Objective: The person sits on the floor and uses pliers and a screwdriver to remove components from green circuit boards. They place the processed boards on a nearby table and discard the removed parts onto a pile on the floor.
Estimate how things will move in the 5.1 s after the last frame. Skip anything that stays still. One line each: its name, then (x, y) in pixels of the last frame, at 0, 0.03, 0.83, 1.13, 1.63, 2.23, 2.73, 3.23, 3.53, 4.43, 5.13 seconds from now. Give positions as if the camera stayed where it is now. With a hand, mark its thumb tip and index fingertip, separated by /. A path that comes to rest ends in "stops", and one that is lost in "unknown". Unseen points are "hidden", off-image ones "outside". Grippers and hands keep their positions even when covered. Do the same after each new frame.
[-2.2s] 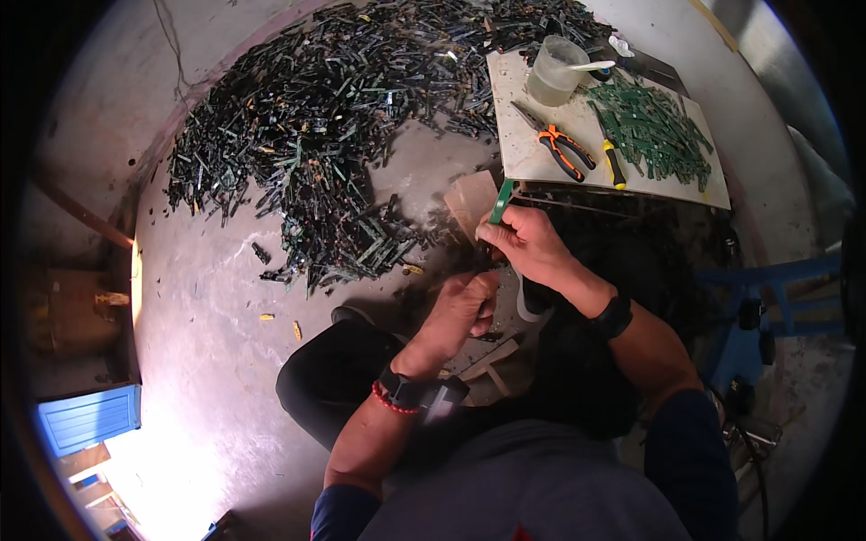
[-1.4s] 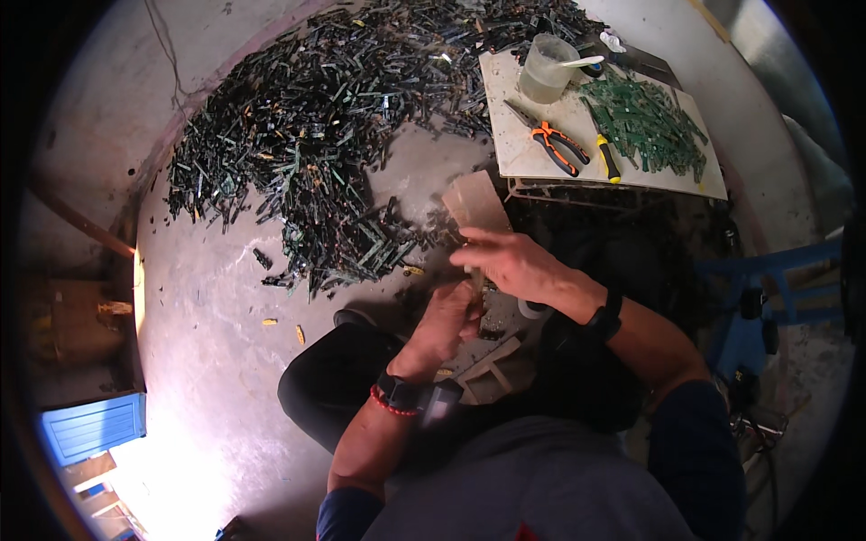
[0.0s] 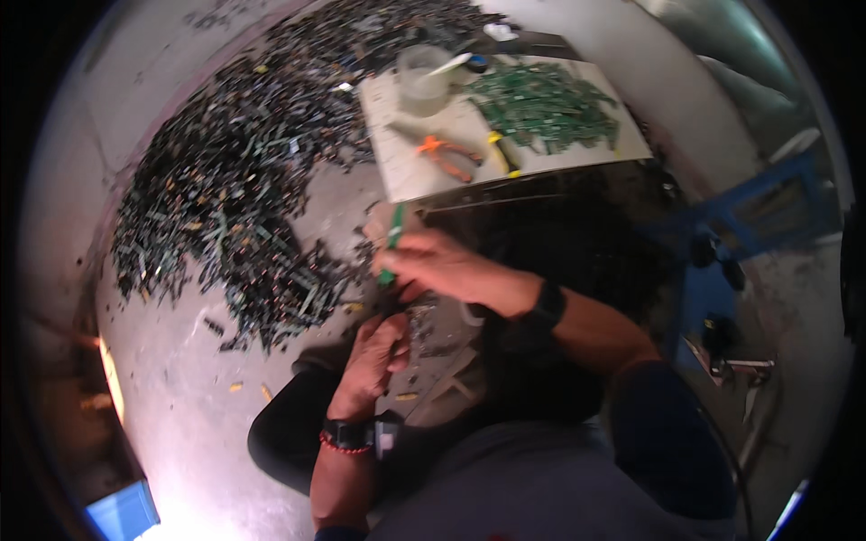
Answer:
green circuit board strip: (394, 241) (378, 249) (613, 196) (422, 275) (394, 280) (396, 276) (386, 277) (379, 275) (375, 279) (352, 301) (365, 355)
orange and black pliers: (432, 145) (432, 145) (432, 145) (432, 145) (432, 145) (432, 145) (432, 145) (432, 145) (429, 149) (406, 298) (428, 337)
left hand: (398, 310)/(400, 325) (399, 306)/(401, 322) (378, 302)/(389, 326) (364, 298)/(378, 323) (370, 298)/(399, 327) (380, 293)/(402, 324) (379, 296)/(396, 327) (372, 291)/(391, 322) (370, 297)/(388, 325) (349, 319)/(374, 347) (365, 375)/(390, 393)
right hand: (384, 259)/(381, 271) (381, 259)/(382, 271) (608, 200)/(596, 213) (452, 275)/(451, 267) (386, 291)/(398, 284) (390, 282)/(399, 282) (502, 148)/(509, 143) (488, 157)/(504, 140) (436, 182)/(449, 140) (456, 307)/(425, 310) (453, 345)/(442, 336)

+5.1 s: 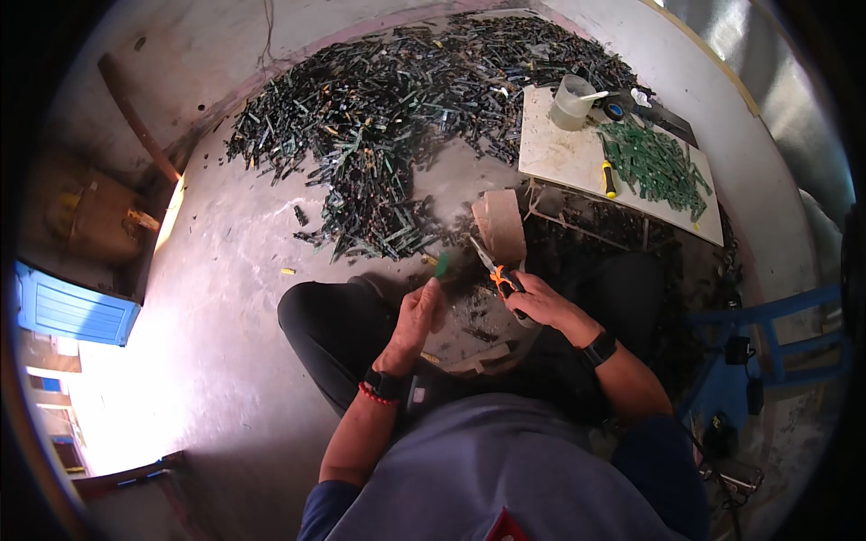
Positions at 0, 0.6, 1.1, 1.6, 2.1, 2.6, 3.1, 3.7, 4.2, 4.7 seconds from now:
orange and black pliers: (498, 276) (492, 282) (493, 279) (501, 277) (495, 283) (488, 282) (487, 290) (483, 301) (485, 289) (486, 283)
right hand: (510, 300)/(504, 292) (514, 302)/(504, 290) (514, 302)/(505, 282) (518, 295)/(518, 273) (503, 314)/(495, 300) (505, 308)/(499, 278) (510, 303)/(500, 271) (497, 324)/(501, 303) (495, 313)/(500, 288) (498, 304)/(502, 281)

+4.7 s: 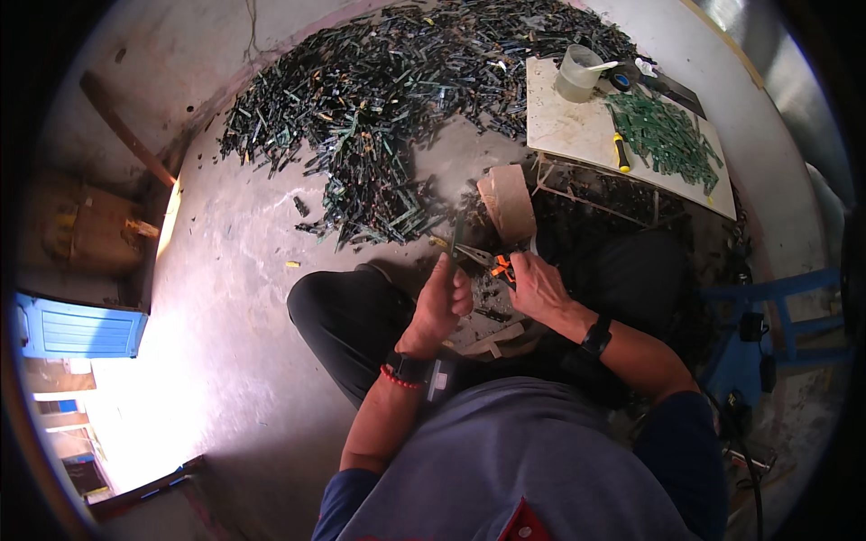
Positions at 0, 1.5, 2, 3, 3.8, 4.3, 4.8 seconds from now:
green circuit board strip: (453, 243) (468, 248) (488, 257) (496, 226) (541, 153) stops
orange and black pliers: (499, 265) (547, 248) (507, 220) (599, 160) (596, 131) stops
pale green toothbrush: (599, 66) (599, 66) (599, 66) (599, 66) (598, 67) (604, 83) (612, 83)
left hand: (442, 255)/(456, 283) (466, 267)/(465, 295) (476, 271)/(483, 304) (473, 239)/(483, 270) (522, 165)/(530, 191) (519, 169)/(527, 195) (524, 166)/(533, 187)
right hand: (512, 286)/(516, 263) (558, 276)/(548, 273) (498, 247)/(497, 237) (587, 177)/(600, 166) (608, 72)/(630, 68) (625, 117)/(624, 121) (624, 122)/(621, 125)

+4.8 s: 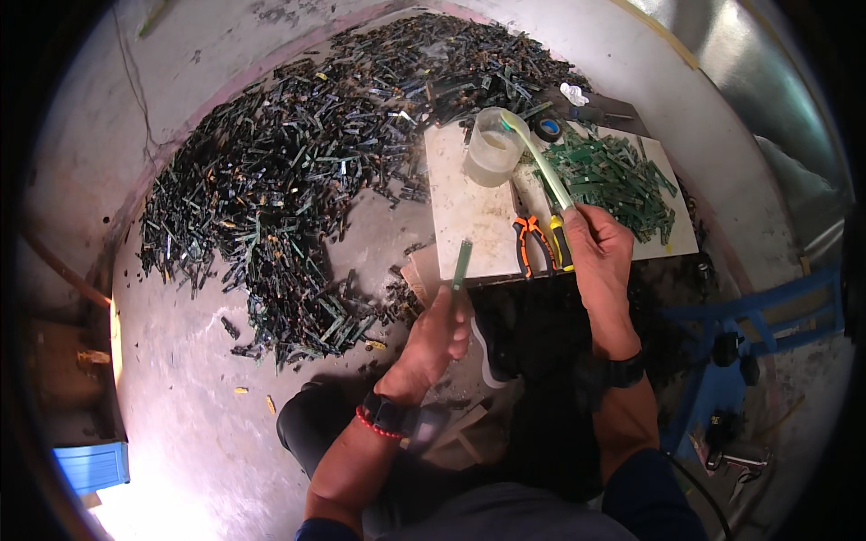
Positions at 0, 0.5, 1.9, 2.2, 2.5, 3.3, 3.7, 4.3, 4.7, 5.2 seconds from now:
green circuit board strip: (461, 265) (462, 261) (453, 259) (453, 257) (453, 256) (453, 261) (453, 258) (427, 253) (410, 247) (468, 303)
pale green toothbrush: (544, 165) (528, 172) (503, 266) (512, 236) (514, 233) (517, 244) (515, 237) (411, 247) (398, 242) (438, 288)
left hand: (443, 287)/(458, 315) (442, 283)/(459, 311) (433, 282)/(449, 307) (432, 279)/(445, 305) (434, 278)/(445, 304) (433, 280)/(443, 306) (429, 281)/(441, 305) (424, 280)/(442, 307) (425, 282)/(463, 304) (427, 282)/(446, 316)
right hand: (564, 212)/(559, 213) (561, 215)/(555, 216) (548, 266)/(550, 267) (552, 253)/(553, 259) (560, 242)/(560, 249) (556, 250)/(558, 253) (556, 251)/(556, 256) (446, 284)/(451, 285) (440, 278)/(442, 272) (493, 300)/(483, 297)

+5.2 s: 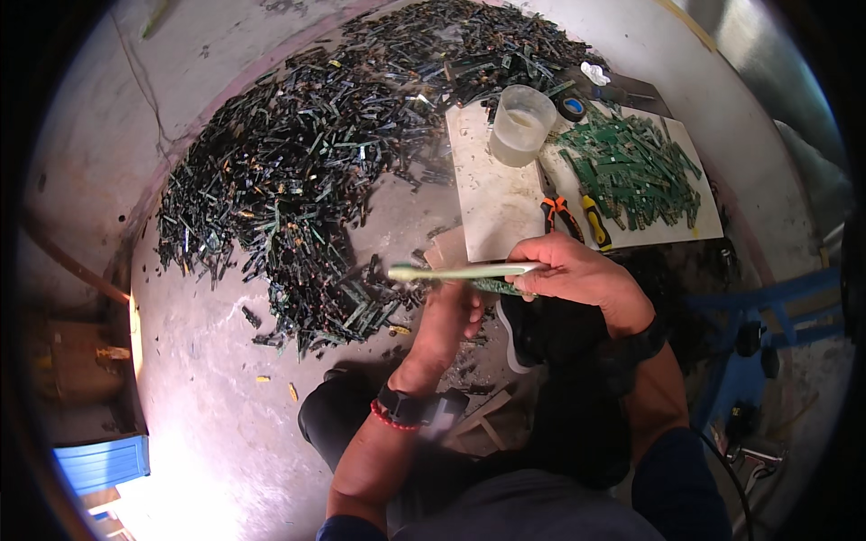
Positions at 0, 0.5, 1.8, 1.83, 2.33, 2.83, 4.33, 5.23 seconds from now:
green circuit board strip: (495, 287) (495, 259) (465, 244) (466, 241) (465, 239) (476, 235) (478, 236) (501, 258)
pale green toothbrush: (465, 272) (512, 175) (527, 235) (524, 240) (522, 244) (539, 217) (569, 147) (553, 113)
left hand: (453, 266)/(473, 300) (454, 266)/(469, 298) (432, 251)/(459, 276) (433, 252)/(459, 277) (435, 253)/(456, 277) (461, 262)/(465, 283) (464, 264)/(471, 287) (482, 276)/(490, 299)
right hand: (521, 284)/(511, 281) (542, 209)/(539, 203) (567, 249)/(571, 261) (564, 253)/(569, 265) (570, 245)/(580, 263) (576, 234)/(583, 251) (613, 193)/(601, 180) (510, 221)/(512, 229)

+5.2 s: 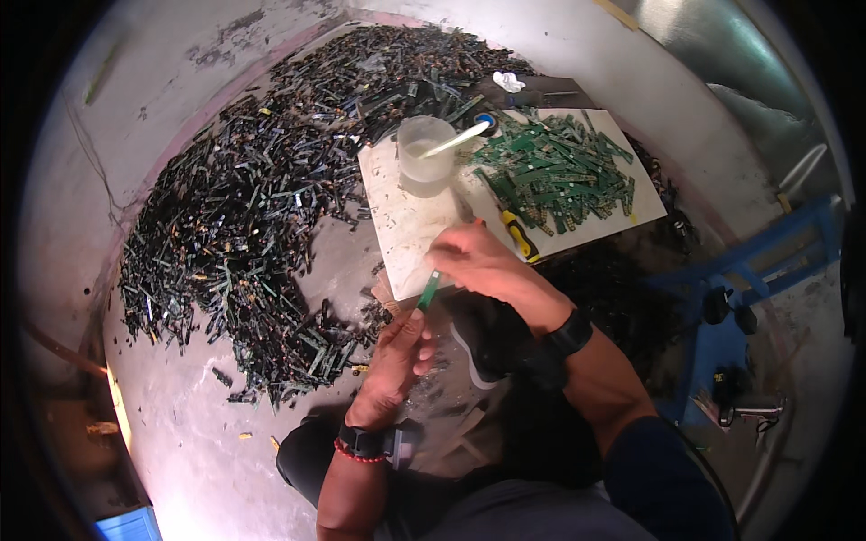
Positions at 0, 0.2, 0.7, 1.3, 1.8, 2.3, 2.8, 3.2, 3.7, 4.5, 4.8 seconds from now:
green circuit board strip: (429, 291) (446, 257) hidden hidden hidden hidden hidden hidden hidden hidden hidden
black circuit strip with components: hidden hidden hidden hidden hidden hidden hidden (359, 351) (364, 354) (327, 359) (367, 409)
left hand: (414, 311)/(426, 331) (406, 308)/(420, 334) (401, 314)/(409, 339) (434, 354)/(437, 373) (409, 386)/(413, 397) (397, 406)/(406, 415) (396, 401)/(408, 418) (398, 406)/(413, 423) (393, 409)/(406, 429) (395, 401)/(401, 411) (364, 414)/(385, 426)
right hand: (431, 253)/(436, 259) (470, 218)/(472, 221) (601, 170)/(600, 165) (419, 278)/(413, 286) (381, 358)/(373, 347) (372, 373)/(360, 351) (359, 370)/(358, 353) (365, 366)/(359, 347) (362, 360)/(358, 351) (346, 371)/(324, 353) (390, 424)/(365, 399)

